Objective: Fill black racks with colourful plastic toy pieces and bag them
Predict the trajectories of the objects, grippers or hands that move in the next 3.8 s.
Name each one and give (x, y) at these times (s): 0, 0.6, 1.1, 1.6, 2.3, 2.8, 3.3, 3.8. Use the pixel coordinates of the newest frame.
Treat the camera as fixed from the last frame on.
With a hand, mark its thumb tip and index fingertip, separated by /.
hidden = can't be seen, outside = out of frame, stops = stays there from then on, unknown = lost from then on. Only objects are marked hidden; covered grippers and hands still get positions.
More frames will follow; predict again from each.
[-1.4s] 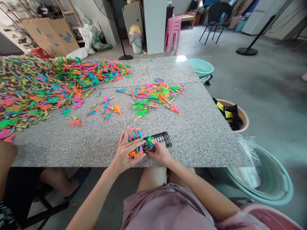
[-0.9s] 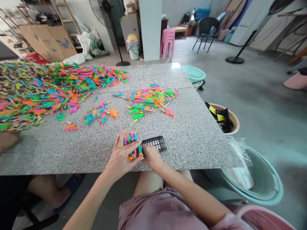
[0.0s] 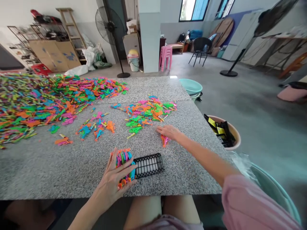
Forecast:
pink and orange toy pair: (165, 139) (138, 154) (135, 155) (135, 155) hidden hidden hidden hidden
blue and orange toy pair: hidden hidden hidden (159, 136) (159, 141) (143, 167) (140, 170) hidden
left hand: (134, 180)/(137, 165) (133, 178)/(137, 165) (133, 178)/(137, 165) (133, 177)/(137, 167) (134, 175)/(137, 168) (134, 176)/(137, 168) (136, 176)/(139, 161) (136, 174)/(138, 168)
right hand: (164, 130)/(161, 131) (137, 160)/(135, 160) (140, 148)/(135, 143) (163, 133)/(161, 132) (157, 150)/(160, 145) (142, 172)/(142, 171) (141, 178)/(138, 174) (135, 137)/(129, 135)

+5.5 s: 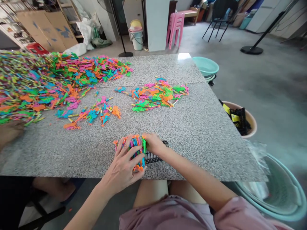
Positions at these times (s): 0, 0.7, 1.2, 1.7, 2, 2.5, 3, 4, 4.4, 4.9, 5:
green and blue toy pair: hidden (158, 109) (164, 111) (164, 111) (161, 108) (164, 139) (162, 142) (142, 142) (142, 142) hidden hidden
pink and green toy pair: hidden hidden (165, 119) (165, 119) (165, 119) (165, 119) (165, 119) (165, 119) (164, 130) (156, 141) (150, 144)
right hand: (143, 144)/(139, 145) (162, 118)/(157, 117) unknown

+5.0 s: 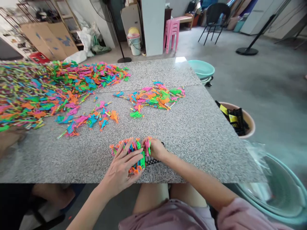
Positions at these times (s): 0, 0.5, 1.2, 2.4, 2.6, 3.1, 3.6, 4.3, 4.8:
green toy pair: (136, 115) (136, 115) (174, 135) (150, 160) (151, 161) (150, 153) (143, 158) stops
orange and green toy pair: hidden hidden hidden hidden hidden hidden hidden (177, 111) (163, 138)
left hand: (138, 166)/(144, 158) (145, 167)/(151, 157) (146, 166)/(150, 158) (149, 168)/(153, 151) (148, 165)/(152, 150) (147, 163)/(149, 154) (144, 163)/(148, 156) (141, 165)/(147, 161) (144, 166)/(146, 161)
right hand: (145, 150)/(142, 149) (143, 140)/(139, 137) (177, 126)/(174, 121) (149, 164)/(147, 161) (149, 163)/(147, 161) (149, 163)/(148, 161) (148, 164)/(145, 161) (174, 118)/(176, 111) (160, 144)/(161, 142)

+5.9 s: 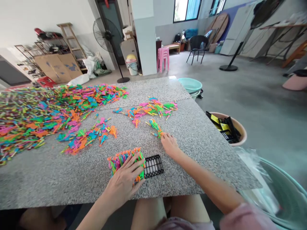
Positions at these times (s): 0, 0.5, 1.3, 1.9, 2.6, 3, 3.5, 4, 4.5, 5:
orange and green toy pair: (161, 134) (168, 136) (155, 162) (145, 168) (144, 167) hidden hidden hidden hidden hidden
green and blue toy pair: (153, 125) (153, 125) (153, 125) (153, 125) (155, 131) (164, 135) (147, 152) (144, 154) (144, 154) hidden
orange and green toy pair: hidden hidden hidden hidden hidden (167, 138) (167, 138) (167, 138) (169, 134) (155, 171)
left hand: (142, 177)/(146, 171) (143, 176)/(145, 171) (144, 176)/(148, 167) (146, 179)/(150, 160) (145, 177)/(146, 170) (145, 177)/(147, 169) (144, 177)/(147, 169) (145, 176)/(148, 169) (145, 176)/(147, 171) (145, 176)/(150, 168)
right hand: (167, 137)/(163, 135) (168, 142)/(168, 141) (149, 174)/(151, 171) (149, 175)/(148, 171) (160, 128)/(156, 129) (167, 138)/(165, 138) (147, 155)/(145, 155) (143, 156)/(141, 154) (173, 140)/(172, 139) (152, 173)/(151, 172)

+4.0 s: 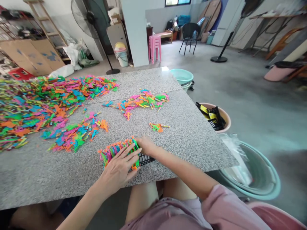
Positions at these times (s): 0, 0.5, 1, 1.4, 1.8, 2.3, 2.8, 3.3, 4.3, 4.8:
orange and green toy pair: (157, 127) (159, 125) (146, 159) (141, 156) (139, 158) (136, 158) (125, 158) hidden hidden hidden
green and blue toy pair: hidden hidden hidden (146, 130) (146, 130) (146, 130) (146, 130) (146, 130) (143, 150) (139, 147)
left hand: (137, 166)/(140, 159) (137, 166)/(139, 161) (137, 166)/(142, 158) (143, 165)/(146, 151) (142, 164)/(144, 152) (140, 164)/(142, 146) (135, 167)/(139, 144) (140, 166)/(144, 153) (138, 163)/(141, 157) (139, 162)/(145, 152)
right hand: (136, 148)/(133, 146) (165, 131)/(164, 130) (145, 162)/(144, 162) (144, 166)/(141, 162) (144, 167)/(141, 163) (146, 166)/(143, 165) (142, 170)/(138, 150) (146, 181)/(141, 156) (142, 149)/(140, 149) (140, 148)/(137, 148)

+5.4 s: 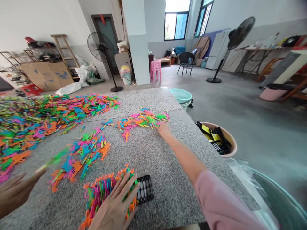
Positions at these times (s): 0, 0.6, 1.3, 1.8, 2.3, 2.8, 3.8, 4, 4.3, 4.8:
black plastic rack: (126, 195) (126, 200) (123, 200) (124, 198) (123, 194) (122, 199) (120, 200) (123, 202) (123, 202) (120, 200)
pink and green toy pair: (162, 119) (163, 178) (140, 186) hidden hidden hidden hidden hidden hidden hidden
green toy pair: hidden hidden hidden hidden hidden (159, 157) (133, 171) (136, 177) stops
left hand: (132, 204)/(142, 186) (136, 207)/(144, 191) (135, 204)/(141, 187) (136, 201)/(142, 188) (133, 203)/(141, 188) (133, 206)/(138, 191) (135, 206)/(139, 194) (135, 206)/(139, 194) (136, 205)/(144, 190) (138, 205)/(145, 195)
right hand: (157, 129)/(162, 125) (154, 188)/(154, 185) (144, 198)/(142, 193) (159, 149)/(157, 144) unknown

